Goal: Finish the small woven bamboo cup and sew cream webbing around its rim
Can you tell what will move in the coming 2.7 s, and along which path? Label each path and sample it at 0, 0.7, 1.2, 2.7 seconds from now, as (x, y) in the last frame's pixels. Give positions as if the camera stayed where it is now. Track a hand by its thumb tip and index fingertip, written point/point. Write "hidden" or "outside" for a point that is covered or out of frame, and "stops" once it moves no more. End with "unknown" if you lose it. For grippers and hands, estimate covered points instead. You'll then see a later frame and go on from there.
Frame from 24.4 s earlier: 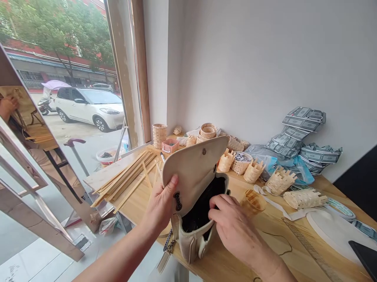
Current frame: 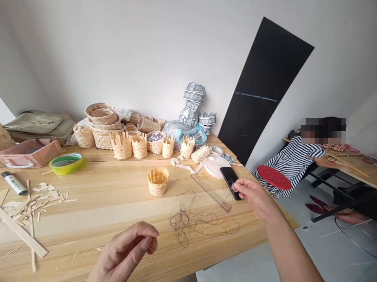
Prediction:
long dark sewing thread: (194, 221) (171, 241) (154, 249) (159, 238)
right hand: (234, 185)/(234, 190) (160, 193)/(166, 200) (142, 205)/(149, 211) (183, 196)/(185, 200)

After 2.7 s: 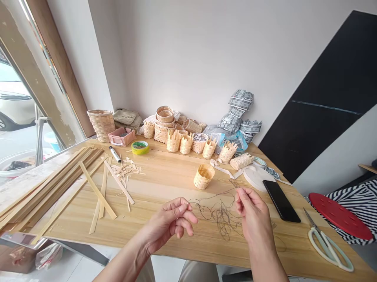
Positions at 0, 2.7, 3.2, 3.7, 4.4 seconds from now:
long dark sewing thread: (219, 215) (177, 186) (211, 216) (290, 235) (215, 209)
right hand: (239, 189)/(239, 194) (299, 223)/(294, 220) (259, 220)/(243, 206) (195, 213)/(184, 198) (238, 182)/(234, 181)

